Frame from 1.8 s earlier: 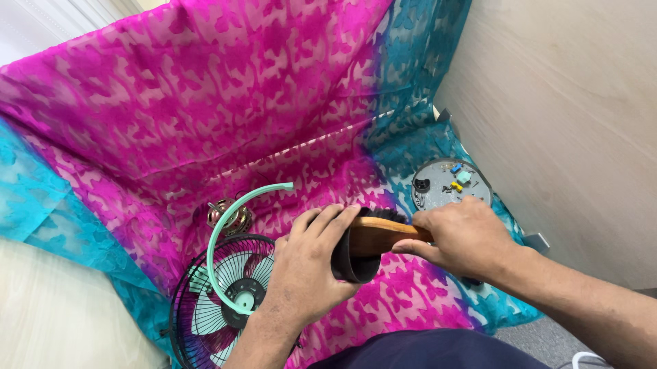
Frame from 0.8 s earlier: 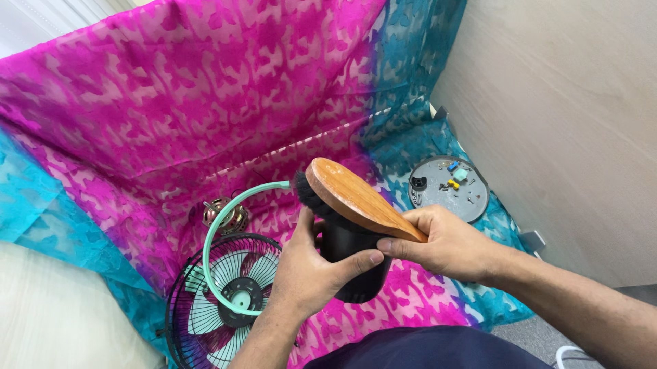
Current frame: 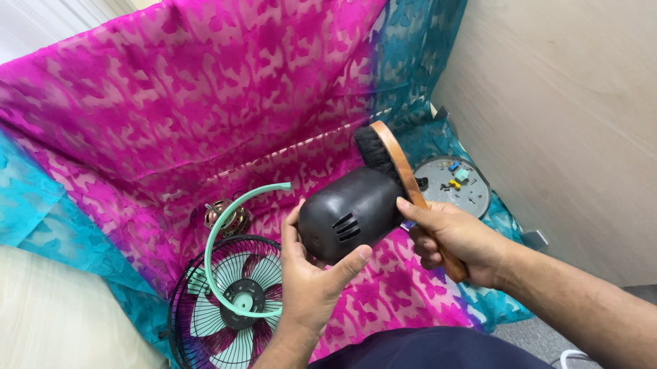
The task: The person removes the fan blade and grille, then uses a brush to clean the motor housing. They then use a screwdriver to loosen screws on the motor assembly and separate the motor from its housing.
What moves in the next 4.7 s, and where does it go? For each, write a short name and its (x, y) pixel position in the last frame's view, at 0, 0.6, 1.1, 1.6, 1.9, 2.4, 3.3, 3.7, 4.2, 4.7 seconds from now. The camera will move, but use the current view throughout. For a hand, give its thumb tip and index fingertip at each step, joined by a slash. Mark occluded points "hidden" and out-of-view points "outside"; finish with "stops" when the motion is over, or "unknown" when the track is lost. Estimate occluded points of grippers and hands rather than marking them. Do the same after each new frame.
wooden brush with black bristles: (402, 179) (364, 220) (371, 204) (381, 200) (361, 255) (382, 197) (370, 197) (416, 170) (429, 159) (385, 188)
black plastic motor housing: (351, 213) (325, 238) (330, 235) (341, 244) (325, 225) (344, 246) (336, 249) (386, 243) (365, 228) (343, 237)
left hand: (366, 250)/(312, 200) (359, 255)/(305, 202) (356, 261)/(309, 198) (362, 280)/(320, 208) (358, 273)/(309, 206) (366, 291)/(324, 212) (360, 294)/(313, 208) (384, 319)/(343, 204) (368, 295)/(312, 198) (323, 233)/(319, 211)
right hand: (403, 197)/(418, 220) (382, 249)/(400, 254) (389, 226)/(421, 237) (402, 221)/(427, 249) (377, 281)/(411, 268) (400, 210)/(420, 242) (400, 213)/(430, 247) (423, 193)/(420, 220) (407, 217)/(429, 225) (390, 251)/(394, 242)

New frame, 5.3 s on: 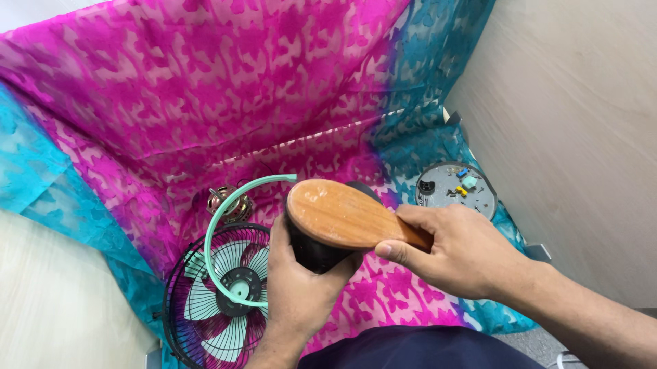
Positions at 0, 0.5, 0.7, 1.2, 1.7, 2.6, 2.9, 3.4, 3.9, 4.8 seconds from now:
wooden brush with black bristles: (359, 220) (377, 199) (341, 240) (373, 182) (336, 236) (358, 235) (374, 201) (375, 208) (382, 199) (372, 212)
black plastic motor housing: (323, 241) (306, 221) (299, 203) (317, 227) (323, 209) (315, 228) (322, 231) (314, 234) (326, 239) (325, 247)
left hand: (359, 253)/(314, 208) (330, 249)/(277, 189) (316, 245)/(260, 187) (336, 261)/(285, 190) (347, 256)/(291, 190) (348, 262)/(293, 189) (353, 259)/(302, 187) (355, 260)/(290, 185) (361, 269)/(308, 183) (361, 271)/(307, 186)
right hand: (375, 249)/(402, 245) (388, 228)/(414, 237) (363, 271)/(397, 264) (383, 208)/(398, 214) (356, 271)/(397, 260) (384, 265)/(418, 260) (395, 230)/(428, 240) (392, 239)/(426, 243) (391, 230)/(429, 226) (392, 240)/(411, 238)

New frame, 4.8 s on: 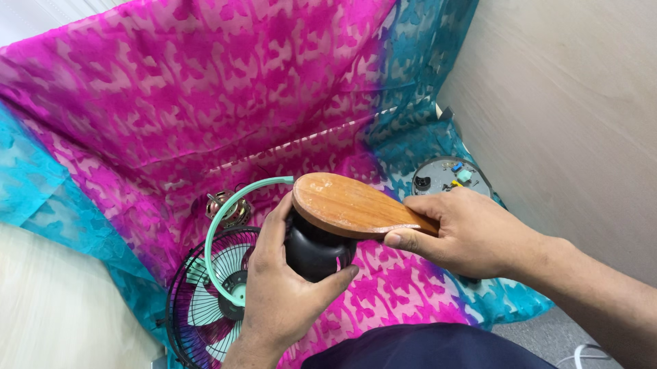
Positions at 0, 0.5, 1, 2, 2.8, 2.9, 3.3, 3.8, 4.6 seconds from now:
wooden brush with black bristles: (364, 211) (365, 223) (358, 215) (439, 165) (372, 212) (361, 239) (376, 206) (335, 252) (380, 197)
black plastic motor housing: (318, 248) (308, 248) (313, 251) (374, 236) (330, 243) (339, 208) (337, 241) (338, 216) (328, 242)
left hand: (355, 271)/(297, 188) (349, 263)/(290, 187) (355, 267)/(302, 191) (384, 278)/(329, 195) (346, 237)/(316, 210) (350, 259)/(308, 206) (361, 274)/(316, 209) (364, 274)/(310, 211) (347, 286)/(302, 208)
right hand: (385, 238)/(405, 235) (384, 258)/(405, 255) (378, 249)/(411, 246) (411, 199)/(418, 206) (394, 262)/(406, 237) (390, 254)/(408, 243) (394, 208)/(418, 232) (359, 256)/(408, 269) (398, 199)/(424, 228)

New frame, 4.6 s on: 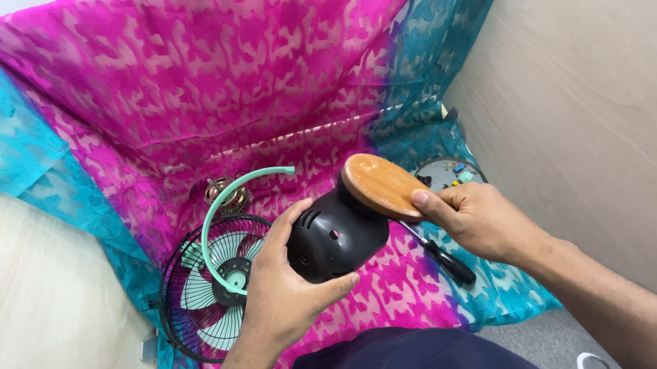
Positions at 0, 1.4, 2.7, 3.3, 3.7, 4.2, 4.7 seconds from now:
wooden brush with black bristles: (395, 191) (414, 180) (403, 149) stops
black plastic motor housing: (337, 234) (332, 216) (316, 216) (320, 209) (329, 211) (333, 218) (335, 217)
black-handled screwdriver: (437, 253) (437, 253) (437, 253) (427, 241) (430, 242) (435, 236) (413, 226)
left hand: (355, 279)/(312, 198) (335, 239)/(298, 213) (336, 246)/(323, 233) (339, 235)/(328, 218) (342, 238)/(331, 221) (340, 246)/(329, 239) (337, 240)/(320, 222)
right hand: (409, 195)/(432, 226) (419, 186)/(434, 217) (414, 185)/(418, 152) (438, 254)/(427, 229) (443, 259)/(444, 240) (442, 253)/(451, 239) (424, 243)/(434, 230)

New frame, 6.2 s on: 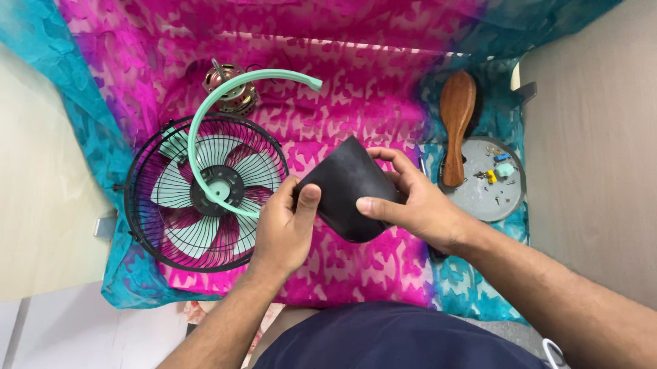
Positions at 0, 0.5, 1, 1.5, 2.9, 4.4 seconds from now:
black plastic motor housing: (351, 191) (409, 183) (398, 195) (391, 198) hidden (398, 200)
black-handled screwdriver: (435, 246) (435, 246) hidden hidden hidden (445, 201)
metal fan motor: (231, 89) (231, 89) (259, 103) (246, 102) (385, 189) (327, 194)
left hand: (318, 187)/(315, 197) (207, 117)/(188, 103) (269, 78)/(258, 71) (254, 68)/(246, 75) (333, 150)/(390, 168) (303, 174)/(333, 193)
right hand: (367, 203)/(366, 155) (404, 204)/(415, 147) (388, 210)/(395, 162) (382, 212)/(392, 170) (390, 237)/(391, 151) (413, 213)/(429, 183)

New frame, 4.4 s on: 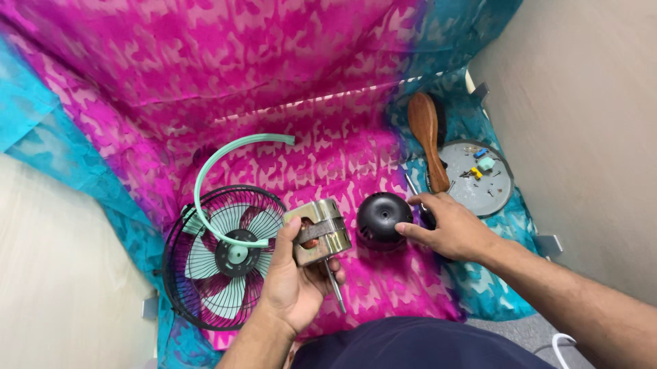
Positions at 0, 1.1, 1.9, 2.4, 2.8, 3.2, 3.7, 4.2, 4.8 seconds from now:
black plastic motor housing: (385, 220) (385, 220) (385, 220) (385, 220) (385, 220) (386, 170) stops
black-handled screwdriver: (425, 210) (425, 205) (377, 203) (357, 185) (396, 219) (395, 188) (393, 189) (393, 201) (433, 229)
metal fan motor: (316, 232) (215, 154) (266, 142) (254, 146) (311, 212) (346, 211) (359, 217) (370, 226) (370, 223)
left hand: (291, 221)/(322, 230) (189, 154)/(233, 132) (261, 142)/(288, 134) (257, 146)/(279, 146) (305, 198)/(324, 209) (352, 210)/(351, 210) (360, 220)/(364, 216) (364, 227)/(362, 212) (364, 209)/(363, 206)
right hand: (401, 228)/(410, 198) (440, 214)/(431, 209) (402, 200)/(385, 214) (364, 195)/(367, 213) (382, 234)/(399, 250) (383, 199)/(385, 207) (366, 227)/(372, 206) (377, 248)/(390, 215) (425, 230)/(440, 241)

